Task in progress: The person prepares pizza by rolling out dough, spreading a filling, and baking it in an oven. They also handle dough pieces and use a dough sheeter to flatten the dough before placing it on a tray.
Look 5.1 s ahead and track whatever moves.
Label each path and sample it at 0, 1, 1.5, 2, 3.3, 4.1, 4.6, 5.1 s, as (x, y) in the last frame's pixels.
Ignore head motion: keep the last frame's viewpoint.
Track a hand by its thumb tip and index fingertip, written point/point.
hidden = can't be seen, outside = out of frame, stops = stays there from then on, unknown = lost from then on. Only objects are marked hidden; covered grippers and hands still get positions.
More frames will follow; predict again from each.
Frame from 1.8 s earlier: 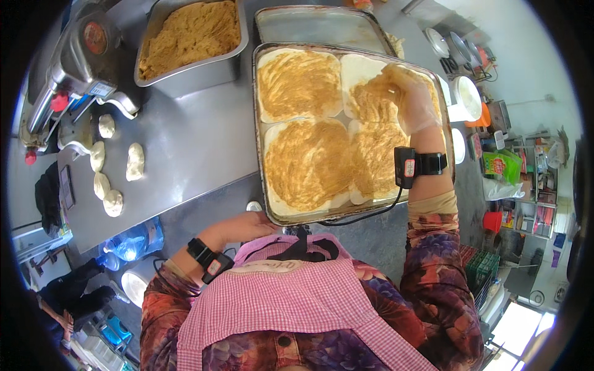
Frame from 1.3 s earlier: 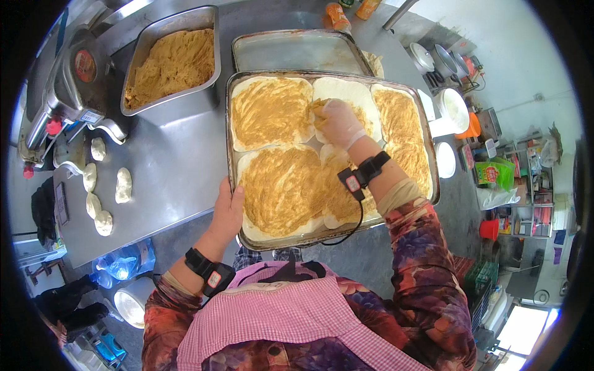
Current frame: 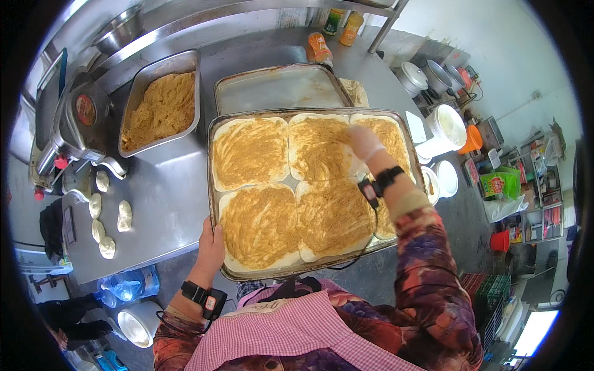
handful of yellow-brown filling: (351, 137) (295, 163) (347, 160) (347, 144) (323, 211) (294, 210) (352, 164) (318, 224)
left hand: (218, 226)/(217, 215) (216, 229)/(214, 218) (220, 225)/(218, 215) (218, 227)/(217, 217) (221, 225)/(220, 214) (201, 228)/(209, 220) (184, 245)/(192, 238) (187, 244)/(195, 238)
right hand: (347, 147)/(346, 140) (300, 169)/(303, 167) (338, 168)/(338, 164) (332, 162)/(334, 155) (320, 222)/(316, 218) (297, 215)/(297, 209) (340, 170)/(342, 167) (329, 226)/(330, 217)

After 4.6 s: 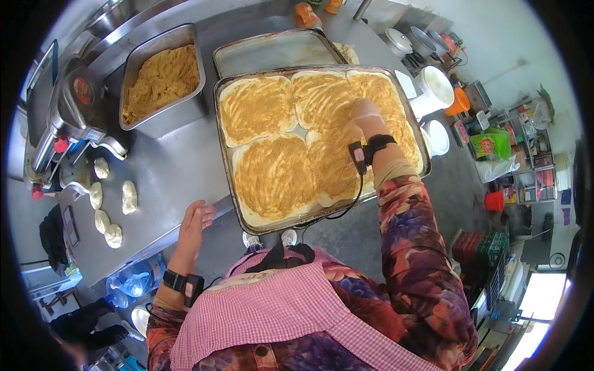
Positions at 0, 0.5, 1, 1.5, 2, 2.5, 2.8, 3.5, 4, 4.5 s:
handful of yellow-brown filling: (353, 113) (329, 171) (405, 158) (321, 170) (259, 176) (289, 92) (274, 104) (261, 97) (316, 103) (147, 72)
left hand: (198, 208)/(204, 202) (202, 207)/(208, 201) (208, 202)/(214, 196) (200, 229)/(205, 221) (188, 239)/(195, 231) (145, 212)/(154, 207) (141, 201)/(151, 198) (139, 195)/(149, 192) (139, 194)/(147, 190) (132, 201)/(139, 197)
right hand: (343, 118)/(344, 117) (339, 171)/(339, 163) (405, 162)/(407, 161) (321, 182)/(316, 175) (264, 182)/(259, 180) (282, 93)/(286, 86) (267, 111)/(269, 107) (267, 98)/(263, 96) (309, 101)/(315, 98) (142, 70)/(152, 72)

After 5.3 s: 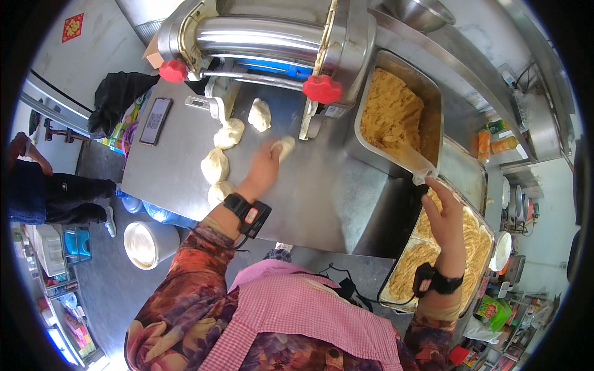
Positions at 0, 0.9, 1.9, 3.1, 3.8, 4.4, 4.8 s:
baking tray of raw flatbreads with filling: (444, 250) (444, 250) (444, 250) (440, 247) (446, 282) outside outside
oblong dough piece: (283, 147) (287, 121) (287, 121) (287, 121) (287, 121) hidden hidden
oval dough piece: (214, 166) (225, 159) (242, 122) (242, 122) (242, 122) hidden hidden
round dough piece: (221, 194) (221, 194) (268, 157) (350, 200) (350, 200) hidden hidden
left hand: (281, 156)/(277, 140) (227, 174)/(221, 154) (278, 165)/(273, 139) (398, 242)/(395, 239) (405, 254)/(405, 246) (419, 368)/(415, 364) outside
right hand: (426, 199)/(429, 180) (445, 293)/(454, 280) (424, 337)/(429, 331) (439, 297)/(437, 297) (432, 325)/(437, 319) outside outside

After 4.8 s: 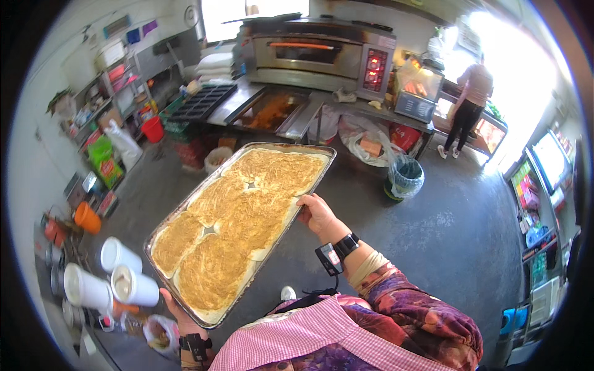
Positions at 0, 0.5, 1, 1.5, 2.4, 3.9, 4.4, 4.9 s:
baking tray of raw flatbreads with filling: (238, 224) (306, 118) (307, 80) (291, 73) (272, 84) (273, 99) stops
left hand: (162, 287)/(186, 268) (250, 123)/(264, 123) (279, 78)/(284, 80) (276, 66)/(277, 69) (278, 85)/(270, 87) (335, 89)/(335, 92) (336, 75)/(337, 76) (334, 91)/(334, 86)
right hand: (298, 203)/(296, 195) (358, 122)/(358, 120) (346, 78)/(344, 76) (323, 65)/(320, 66) (347, 71)/(344, 74) (398, 42)/(398, 42) (414, 2)/outside (416, 20)/(415, 16)

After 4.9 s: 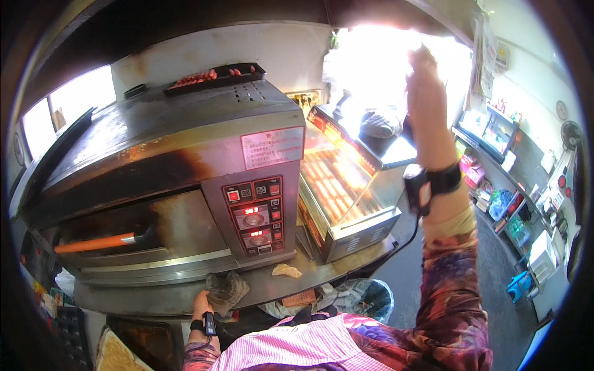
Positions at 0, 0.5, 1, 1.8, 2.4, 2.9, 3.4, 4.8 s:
grey oven mitt: (226, 290) (232, 294) (222, 318) (197, 365) (132, 266) (142, 283) (148, 297) (147, 271)
metal tongs: (305, 246) (305, 246) (319, 230) (322, 256) (331, 258) (349, 269) (375, 249) (334, 263)
oven door with orange handle: (125, 241) (125, 241) (125, 241) (125, 241) (124, 253) (129, 275) (130, 275) (128, 352)
left hand: (214, 309)/(207, 295) (218, 301)/(220, 301) (212, 341)/(208, 325) (171, 361)/(175, 341) (121, 261)/(130, 256) (168, 293)/(174, 300) (139, 289)/(145, 284) (163, 266)/(147, 255)
right hand: (410, 68)/(404, 48) (371, 165)/(342, 147) (315, 223)/(311, 221) (324, 264)/(325, 254) (333, 277)/(335, 257) (376, 283)/(371, 278) (390, 288)/(378, 281) (349, 297)/(346, 291)

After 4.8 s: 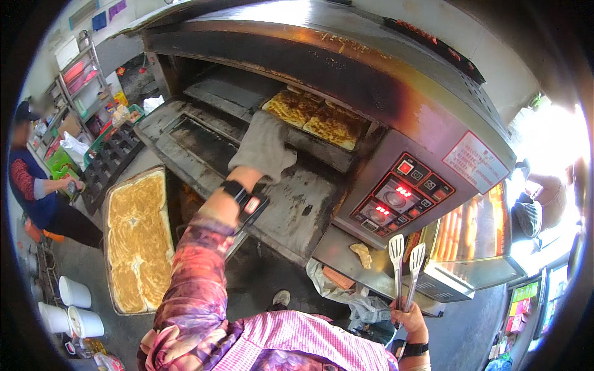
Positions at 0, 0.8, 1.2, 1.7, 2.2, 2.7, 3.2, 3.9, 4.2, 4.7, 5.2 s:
baking tray of raw flatbreads with filling: (139, 241) (139, 241) (139, 241) (139, 241) (139, 241) (139, 241) (139, 241) (139, 241) (139, 241) (139, 241) (146, 252)
grey oven mitt: (264, 146) (240, 186) (192, 329) (234, 318) (157, 367) (85, 363) (82, 169) (237, 89) (172, 239) (189, 366) (175, 326)
metal tongs: (405, 276) (388, 284) (351, 312) (317, 321) (312, 322) outside (438, 329) (424, 270) (394, 296) (303, 329) (241, 326)
baking tray of browned flatbreads: (314, 116) (288, 160) (235, 328) (218, 284) (200, 339) hidden (134, 343) (418, 69) (429, 91) stops
left hand: (285, 154)/(277, 133) (253, 201)/(252, 190) (205, 310)/(194, 291) (237, 303)/(241, 292) (164, 357)/(163, 351) (99, 355)/(87, 342) (110, 190)/(107, 162) (263, 107)/(268, 93) (170, 239)/(184, 219) (180, 346)/(187, 344) (165, 310)/(171, 313)
right hand: (391, 314)/(393, 307) (382, 319)/(385, 312) (366, 343)/(366, 336) (331, 341)/(334, 335) (312, 335)/(308, 327) outside (437, 348)/(431, 335) (422, 317)/(419, 309) (400, 343)/(398, 328) (332, 356)/(328, 350) (265, 352)/(272, 349)

